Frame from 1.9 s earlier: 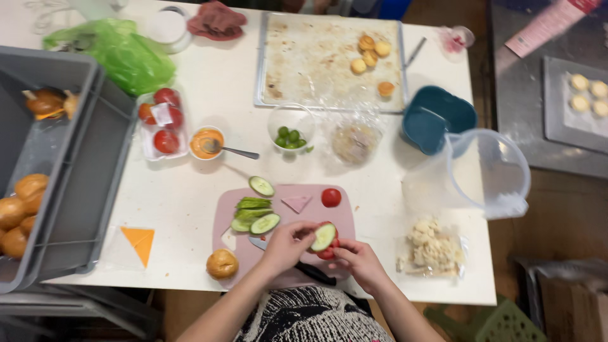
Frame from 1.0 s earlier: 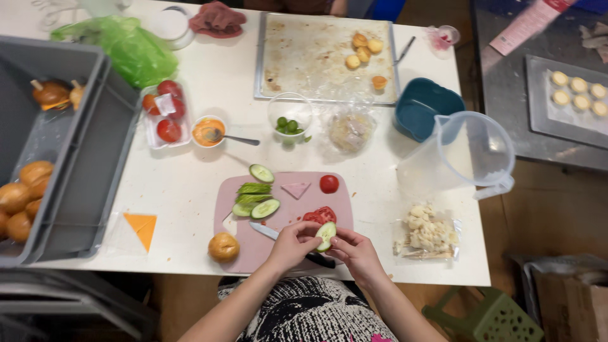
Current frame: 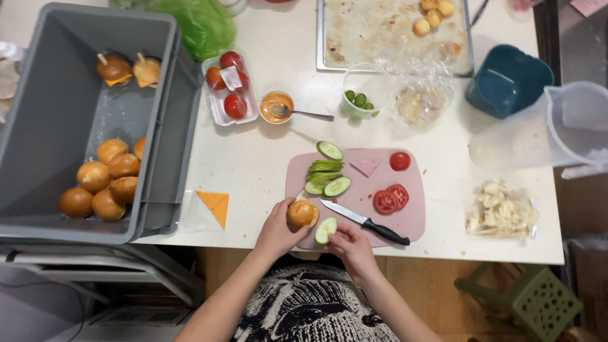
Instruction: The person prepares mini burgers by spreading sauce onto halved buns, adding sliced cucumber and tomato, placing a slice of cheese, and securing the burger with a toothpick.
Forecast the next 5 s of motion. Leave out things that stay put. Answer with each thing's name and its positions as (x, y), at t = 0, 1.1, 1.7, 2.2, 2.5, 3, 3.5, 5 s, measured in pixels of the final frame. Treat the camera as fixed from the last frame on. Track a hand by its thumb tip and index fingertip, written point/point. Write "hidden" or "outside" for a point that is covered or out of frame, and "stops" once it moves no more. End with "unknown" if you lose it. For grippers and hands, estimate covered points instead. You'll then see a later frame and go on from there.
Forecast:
oval cucumber slice: (326, 231) (317, 215) (327, 213) (321, 214) (321, 216) hidden hidden hidden
mini burger bun with fillings: (302, 214) (303, 214) (306, 211) (307, 210) (311, 214) (315, 215) (315, 203) (315, 203)
clear plastic cheese wrapper: (199, 211) (199, 211) (199, 211) (199, 211) (199, 211) (199, 211) hidden (213, 209)
left hand: (309, 226)/(292, 197) (299, 231)/(305, 200) (303, 227)/(304, 196) (306, 227)/(303, 196) (308, 229)/(308, 200) (314, 230)/(312, 199) (276, 207)/(261, 190) (214, 201)/(215, 204)
right hand: (333, 236)/(330, 227) (317, 222)/(317, 212) (332, 218)/(329, 212) (327, 215)/(323, 212) (325, 216)/(322, 213) (332, 219)/(328, 216) (390, 189)/(387, 184) (239, 194)/(244, 183)

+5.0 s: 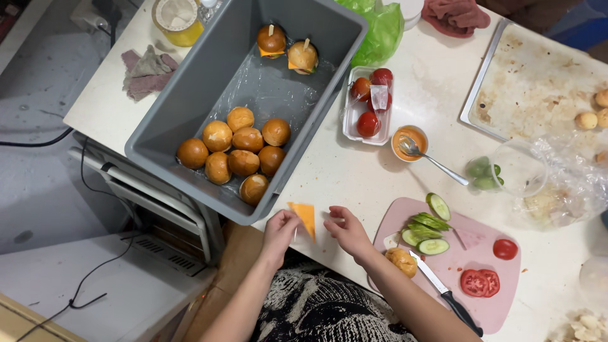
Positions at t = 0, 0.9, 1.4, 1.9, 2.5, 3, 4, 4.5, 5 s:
small orange cheese triangle: (302, 209) (338, 223) (326, 233) (335, 229) (316, 211) (319, 215) (333, 213) (341, 212) (423, 247)
small orange cheese triangle: (309, 222) (348, 237) (328, 250) (343, 253) (325, 225) (324, 232) (320, 229) (313, 226) (300, 227)
clear plastic cheese wrapper: (296, 226) (328, 243) (311, 247) (330, 259) (334, 236) (325, 231) (324, 237) (306, 230) (286, 229)
left hand: (299, 218)/(299, 221) (322, 228)/(320, 217) (368, 296)/(366, 270) (324, 235)/(335, 239) (312, 223)/(313, 222) (321, 227)/(321, 222) (318, 223)/(320, 217) (298, 221)/(297, 215) (290, 247)/(272, 226)
right hand: (325, 222)/(329, 209) (352, 229)/(346, 217) (363, 244)/(338, 234) (365, 224)/(343, 220) (371, 219)/(365, 214) (326, 229)/(331, 211) (335, 217)/(333, 212) (349, 213)/(347, 208) (426, 251)/(421, 243)

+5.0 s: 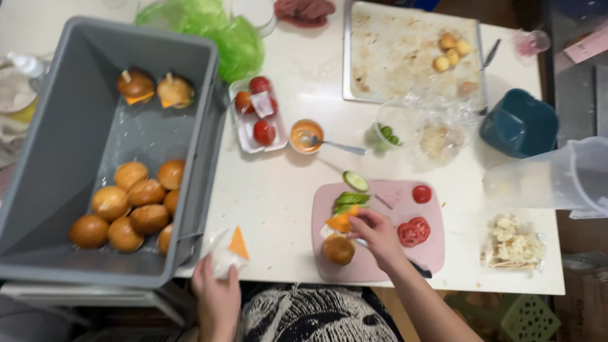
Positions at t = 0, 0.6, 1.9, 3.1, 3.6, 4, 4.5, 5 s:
small orange cheese triangle: (341, 220) (394, 195) (389, 194) (383, 193) (391, 196) (397, 198) (381, 195) (379, 196)
small orange cheese triangle: (238, 244) (233, 241) (253, 214) stops
clear plastic cheese wrapper: (225, 253) (218, 245) (234, 219) stops
left hand: (233, 269)/(208, 256) (223, 252)/(205, 248) (382, 190)/(378, 187) (375, 192)/(374, 189) (394, 194)/(390, 192) (402, 192)/(402, 192) (373, 196)/(372, 193) (370, 192)/(370, 191)
right hand: (353, 220)/(349, 214) (402, 191)/(397, 192) (395, 188)/(390, 191) (392, 193)/(390, 197) (399, 188)/(395, 191) (409, 186)/(395, 190) (390, 192)/(390, 193) (388, 191)/(389, 193)

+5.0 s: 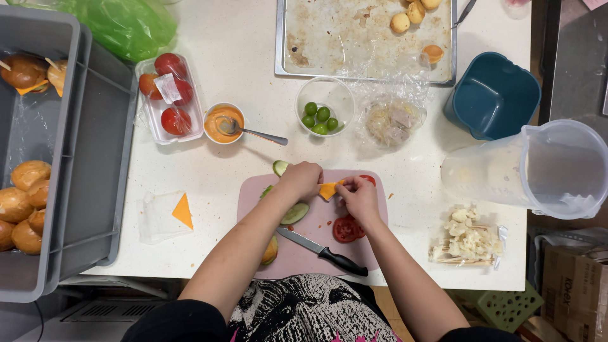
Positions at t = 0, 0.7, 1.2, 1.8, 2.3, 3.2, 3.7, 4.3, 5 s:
mini burger bun with fillings: (269, 250) (269, 250) (269, 250) (269, 250) (267, 251) (263, 252) (259, 247) stops
small orange cheese triangle: (328, 191) (328, 191) (330, 191) (332, 189) (332, 192) (336, 237) (291, 252) (271, 252) (271, 241)
left hand: (316, 188)/(317, 186) (316, 188)/(316, 186) (319, 192)/(321, 187) (320, 195)/(323, 183) (322, 197)/(323, 187) (265, 259)/(248, 230) (256, 274)/(250, 243) (249, 277)/(246, 245) (252, 278)/(249, 245)
right hand: (337, 186)/(341, 187) (337, 186)/(340, 186) (339, 187)/(343, 180) (351, 193)/(355, 187) (343, 200)/(344, 196) (348, 243)/(341, 239) (303, 254)/(299, 250) (278, 254)/(278, 245) (277, 253)/(276, 245)

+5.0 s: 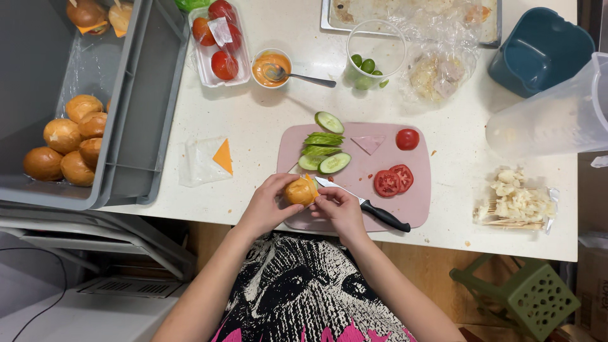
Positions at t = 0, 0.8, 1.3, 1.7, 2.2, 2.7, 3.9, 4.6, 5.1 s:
mini burger bun with fillings: (300, 192) (300, 192) (300, 192) (297, 188) (328, 129) (346, 117) (358, 142) (356, 150) (353, 147)
small orange cheese triangle: (313, 187) (310, 180) (311, 179) (311, 175) (358, 137) (379, 126) (399, 142) (392, 162) (387, 167)
pink triangular ham slice: hidden hidden hidden hidden (340, 158) (351, 146) hidden hidden hidden
left hand: (301, 208)/(299, 177) (303, 211)/(300, 177) (303, 203)/(288, 173) (298, 187)/(291, 174) (320, 114)/(333, 109) (343, 98)/(357, 99) (385, 186)/(377, 108) (376, 195)/(380, 112) (373, 194)/(375, 117)
right hand: (318, 197)/(317, 193) (326, 202)/(324, 196) (328, 200)/(323, 193) (324, 193)/(316, 190) (350, 175)/(363, 126) (362, 163)/(372, 113) (371, 180)/(388, 129) (370, 185)/(385, 134) (369, 186)/(384, 138)

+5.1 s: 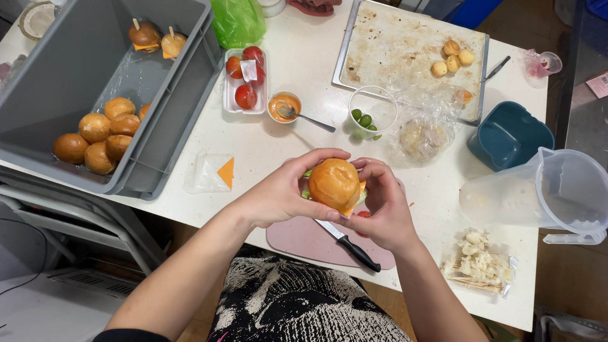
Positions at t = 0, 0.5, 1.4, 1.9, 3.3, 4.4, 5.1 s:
mini burger bun with fillings: (334, 184) (335, 171) (334, 167) (334, 168) (334, 171) (335, 176) (334, 176)
left hand: (336, 221)/(350, 159) (337, 201)/(346, 145) (336, 193)/(346, 142) (336, 196)/(347, 142) (333, 199)/(347, 147) (328, 197)/(345, 150) (326, 193)/(345, 149)
right hand: (339, 217)/(356, 178) (339, 210)/(355, 172) (332, 221)/(345, 175) (332, 213)/(339, 175) (330, 209)/(335, 176) (330, 218)/(347, 176) (330, 217)/(364, 162)

